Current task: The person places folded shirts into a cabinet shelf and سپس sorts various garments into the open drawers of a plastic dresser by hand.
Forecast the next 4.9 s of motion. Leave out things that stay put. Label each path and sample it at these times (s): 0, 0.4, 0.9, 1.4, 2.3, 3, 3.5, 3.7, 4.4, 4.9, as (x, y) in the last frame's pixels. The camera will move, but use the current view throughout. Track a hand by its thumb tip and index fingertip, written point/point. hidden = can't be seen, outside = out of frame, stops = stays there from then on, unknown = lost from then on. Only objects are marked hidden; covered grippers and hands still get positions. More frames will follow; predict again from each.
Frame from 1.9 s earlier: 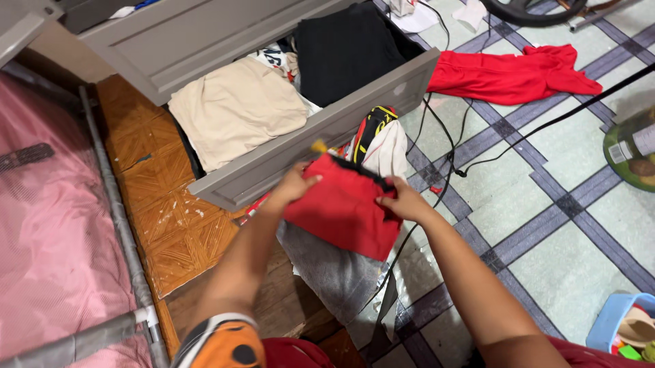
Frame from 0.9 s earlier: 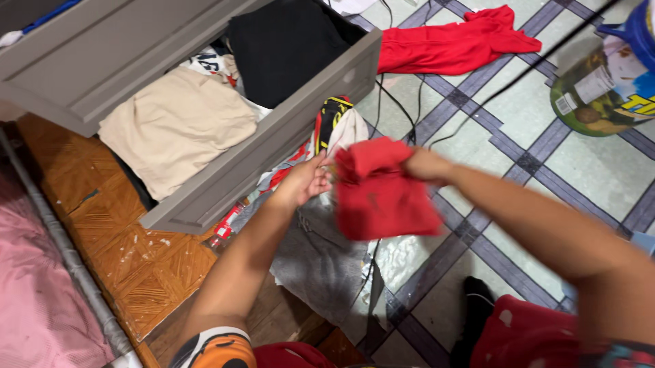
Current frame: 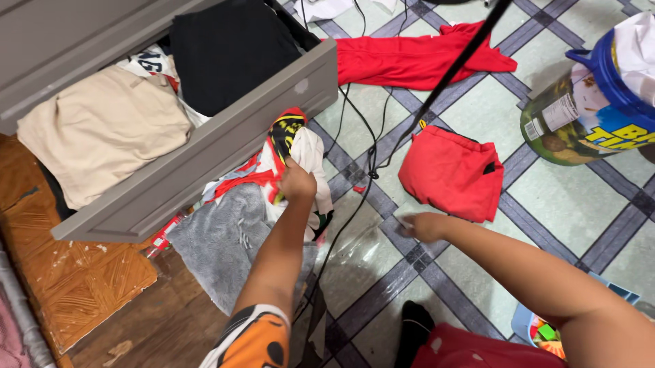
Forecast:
white shirt: (309, 164) (367, 180) (359, 201) (312, 188) (158, 65) (159, 83) stops
red, white and black racing outfit with yellow lettering: (274, 153) (306, 175) (290, 178) (240, 194) (240, 194) (242, 172) (216, 148) (233, 144) (194, 162) (221, 197)
left hand: (312, 172)/(287, 158) (370, 211)/(360, 192) (332, 200)/(325, 202) (302, 185)/(277, 169) (167, 84)/(147, 84) (263, 228)/(235, 195) (272, 180)/(270, 165) (272, 170)/(269, 160) (189, 142)/(194, 126) (254, 191)/(250, 192)
right hand: (403, 233)/(405, 219) (363, 201)/(358, 198) (377, 186)/(370, 191) (334, 160)/(326, 156) (279, 6)/outside (341, 129)/(340, 121) (360, 70)/(353, 68) (369, 65)/(362, 61) (408, 92)/(389, 81) (283, 209)/(280, 185)

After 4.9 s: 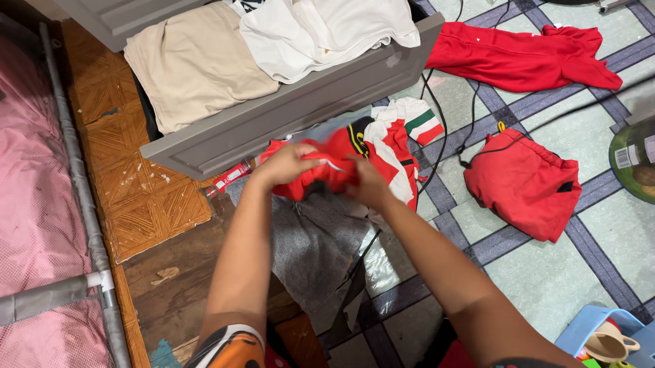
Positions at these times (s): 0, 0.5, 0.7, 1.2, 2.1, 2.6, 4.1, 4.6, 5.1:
red, white and black racing outfit with yellow lettering: (353, 162) (326, 178) (330, 170) (340, 189) (317, 165) (315, 172) outside hidden hidden
left hand: (323, 165)/(316, 166) (241, 198)/(240, 194) (229, 199)/(237, 196) (265, 176)/(263, 168) (208, 171)/(203, 172) (318, 189)/(303, 159) (213, 86)/(229, 75) (204, 63)/outside outside
right hand: (342, 189)/(344, 165) (436, 160)/(433, 151) (450, 160)/(446, 157) (425, 165)/(429, 168) (423, 124)/(427, 122) (387, 197)/(393, 179) (304, 4)/(294, 13) (149, 8)/(175, 11) outside

